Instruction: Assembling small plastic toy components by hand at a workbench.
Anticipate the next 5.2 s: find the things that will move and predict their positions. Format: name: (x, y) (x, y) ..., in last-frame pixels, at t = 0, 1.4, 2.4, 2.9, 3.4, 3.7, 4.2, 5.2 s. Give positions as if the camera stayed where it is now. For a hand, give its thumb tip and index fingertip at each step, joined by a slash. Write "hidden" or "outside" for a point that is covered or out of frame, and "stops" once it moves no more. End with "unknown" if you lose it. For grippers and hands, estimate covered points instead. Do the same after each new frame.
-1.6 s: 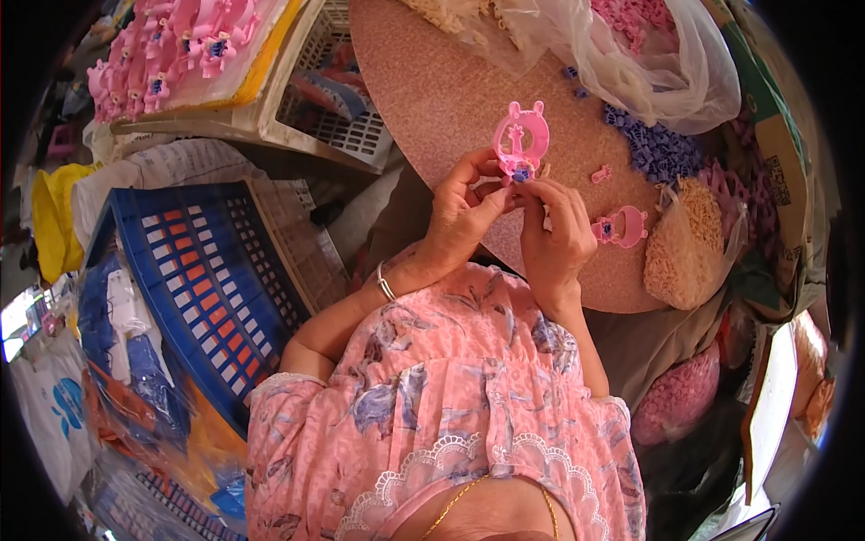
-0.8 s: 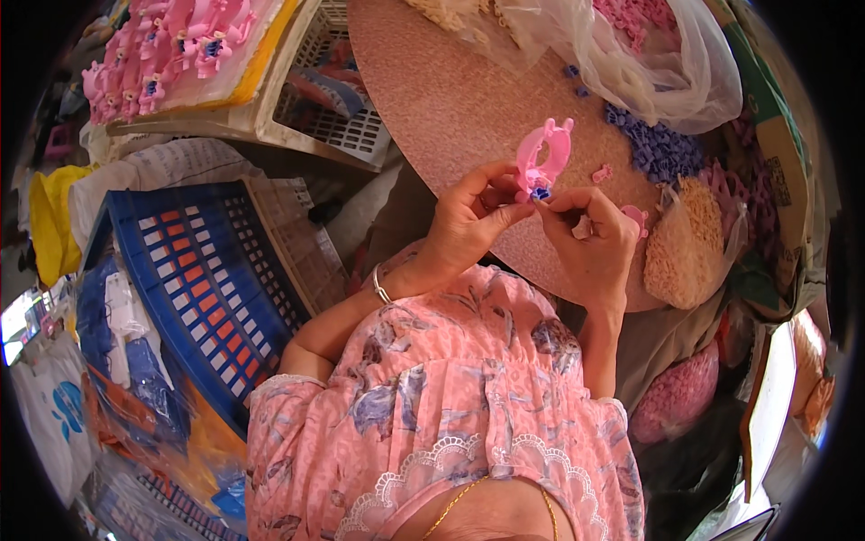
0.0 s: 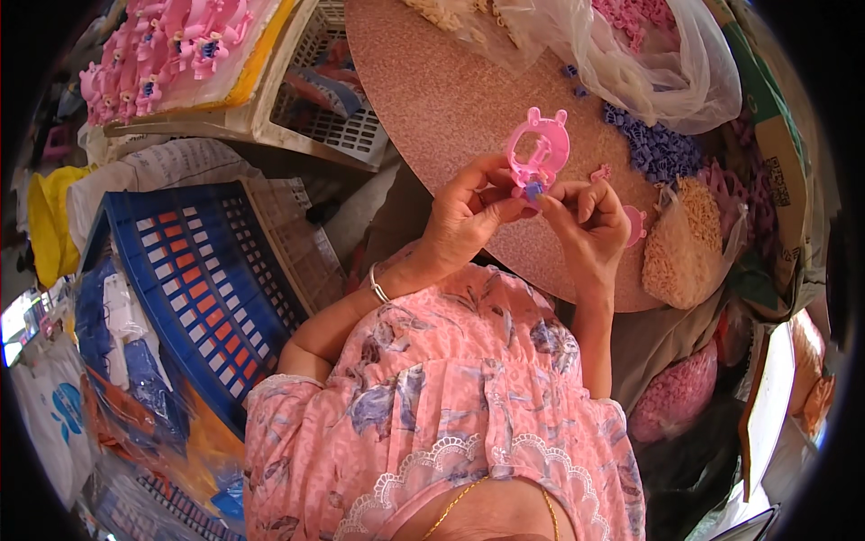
pink bunny-shaped toy frame: (537, 153) (530, 151) (522, 158) (516, 170) (508, 172) (513, 177) (521, 157) (539, 162)
small blue plastic insert: (534, 191) (534, 185) (514, 188) (519, 207) (518, 199) (517, 195) (516, 187) hidden
left hand: (517, 201)/(515, 158) (518, 204)/(512, 168) (509, 200)/(501, 167) (510, 198)/(522, 177) (500, 175)/(524, 193) (521, 211)/(521, 195) (521, 196)/(515, 162) (522, 205)/(521, 172)
right hand: (544, 200)/(582, 212) (537, 199)/(565, 226) (531, 191)/(538, 184) (554, 179)/(535, 170) (542, 186)/(543, 174) (541, 186)/(528, 188) (539, 187)/(540, 177) (570, 198)/(562, 190)

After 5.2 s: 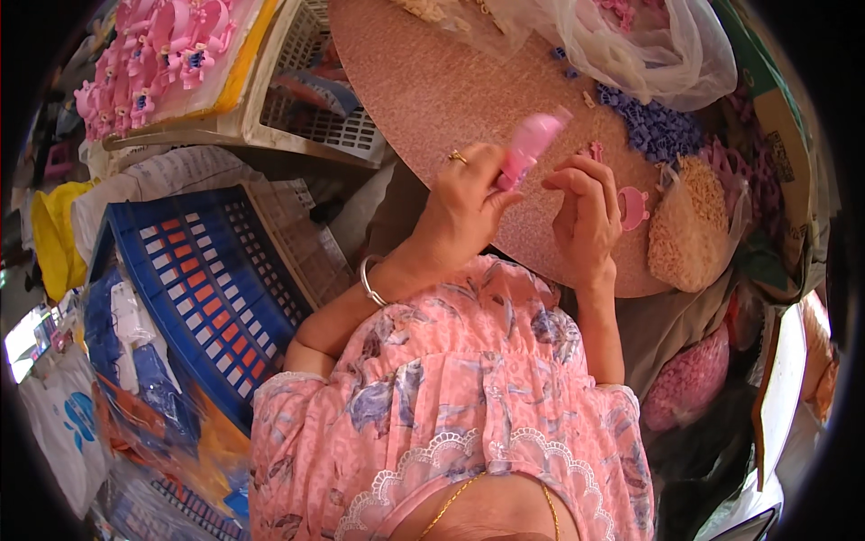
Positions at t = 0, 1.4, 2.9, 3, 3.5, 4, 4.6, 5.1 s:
pink bunny-shaped toy frame: (530, 147) (522, 134) (505, 108) (507, 112) (512, 122) (551, 131) (558, 141) (553, 143)
small blue plastic insert: hidden (568, 206) (568, 206) (568, 206) (570, 194) (554, 138) (552, 143) (540, 154)
left hand: (516, 192)/(513, 158) (502, 172)/(504, 136) (485, 150)/(480, 130) (499, 161)/(481, 122) (501, 165)/(493, 124) (517, 159)/(526, 121) (529, 177)/(536, 131) (524, 180)/(529, 136)
right hand: (564, 181)/(554, 173) (549, 198)/(557, 157) (566, 161)/(569, 157) (570, 165)/(572, 150) (549, 202)/(553, 184) (550, 168)/(547, 131) (548, 167)/(568, 147) (545, 168)/(553, 153)

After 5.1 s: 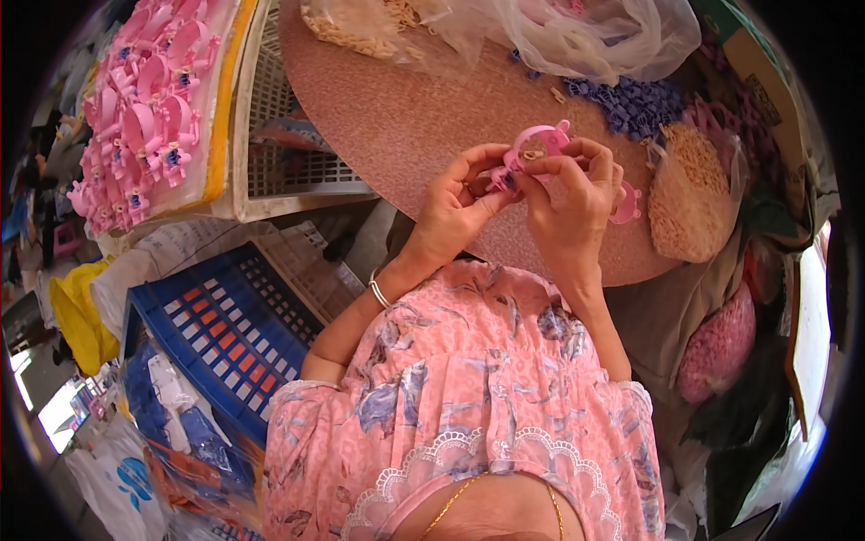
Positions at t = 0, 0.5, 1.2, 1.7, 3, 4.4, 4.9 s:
pink bunny-shaped toy frame: (531, 153) (525, 151) (474, 140) (486, 148) (507, 151) stops
small blue plastic insert: (510, 181) (501, 170) (454, 157) (460, 165) (475, 176) (464, 174) (467, 175)
left hand: (510, 196)/(507, 150) (503, 188)/(493, 145) (467, 179)/(462, 157) (476, 177)/(464, 156) (504, 195)/(476, 169) (496, 201)/(473, 182) (497, 206)/(474, 189)
right hand: (529, 179)/(532, 164) (546, 154)/(537, 140) (573, 158)/(569, 146) (538, 150)/(534, 144) (525, 164)/(516, 153) (515, 179)/(520, 172) (517, 180)/(525, 176)

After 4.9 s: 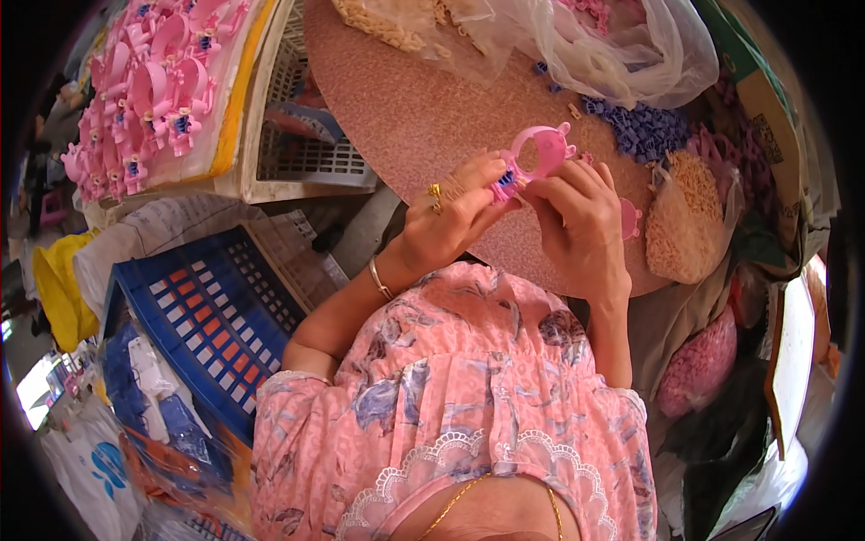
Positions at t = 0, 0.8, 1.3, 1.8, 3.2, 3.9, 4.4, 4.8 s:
pink bunny-shaped toy frame: (532, 158) (543, 162) (521, 153) (479, 138) (510, 147) (513, 157) (507, 151) (516, 157)
small blue plastic insert: (506, 179) (515, 183) (495, 172) (457, 159) (492, 174) stops
left hand: (510, 211)/(493, 192) (517, 213)/(504, 197) (498, 195)/(490, 159) (471, 180)/(452, 135) (498, 183)/(489, 139) (501, 192)/(498, 149) (503, 194)/(487, 165) (501, 193)/(479, 158)
right hand: (533, 188)/(543, 185) (537, 191)/(544, 178) (567, 202)/(574, 191) (654, 199)/(654, 187) (519, 177)/(513, 162) (524, 184)/(516, 166) (517, 173)/(510, 165) (527, 178)/(518, 164)

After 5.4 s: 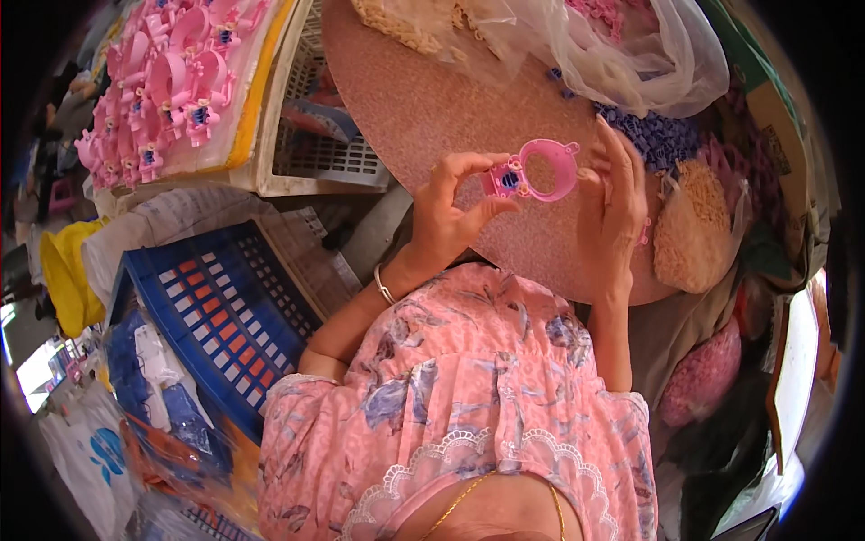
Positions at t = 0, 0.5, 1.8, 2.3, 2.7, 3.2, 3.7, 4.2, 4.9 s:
pink bunny-shaped toy frame: (538, 172) (538, 175) (534, 161) (527, 158) (521, 150) (520, 149) (517, 139) (519, 144) (520, 149)
tiny beige toy arm: (523, 191) hidden (533, 180) (529, 176) (526, 172) (526, 170) (525, 167) (525, 164) (533, 167)
left hand: (514, 206)/(488, 166) (511, 213)/(526, 187) (508, 187)/(502, 154) (497, 183)/(491, 152) (512, 184)/(495, 157) (510, 186)/(495, 159) (504, 176)/(493, 149) (507, 179)/(493, 151) (514, 186)/(498, 163)
right hand: (576, 166)/(583, 128) (571, 156)/(551, 151) (564, 154)/(543, 152) (544, 180)/(559, 169) (529, 185)/(540, 187) (521, 172)/(534, 181) (526, 175)/(528, 160) (545, 172)/(545, 163) (536, 173)/(539, 168)

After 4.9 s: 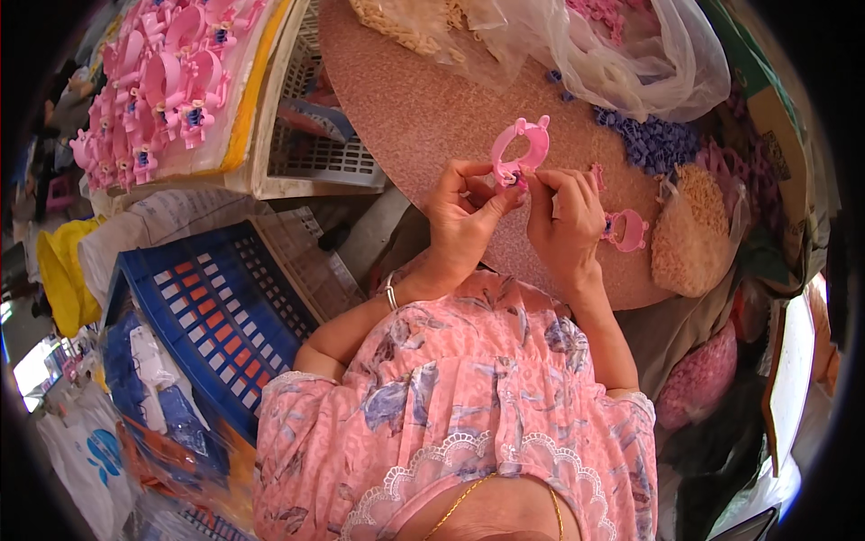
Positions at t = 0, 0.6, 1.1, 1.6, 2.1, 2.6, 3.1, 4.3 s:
pink bunny-shaped toy frame: (519, 153) (515, 147) (527, 156) (522, 154) (516, 151) (526, 160) (534, 158) (505, 139)
small blue plastic insert: (515, 179) (515, 177) (522, 178) (518, 181) (515, 183) (517, 195) (524, 189) (477, 152)
left hand: (512, 190)/(497, 166) (515, 185)/(495, 166) (519, 195)/(503, 172) (511, 191)/(502, 168) (514, 185)/(502, 170) (514, 203)/(505, 180) (516, 207)/(507, 164) (463, 137)/(477, 137)
right hand: (534, 178)/(538, 173) (552, 182)/(557, 182) (534, 182)/(545, 184) (521, 176)/(549, 160) (535, 193)/(559, 173) (534, 186)/(541, 189) (550, 164)/(543, 157) (630, 163)/(630, 159)

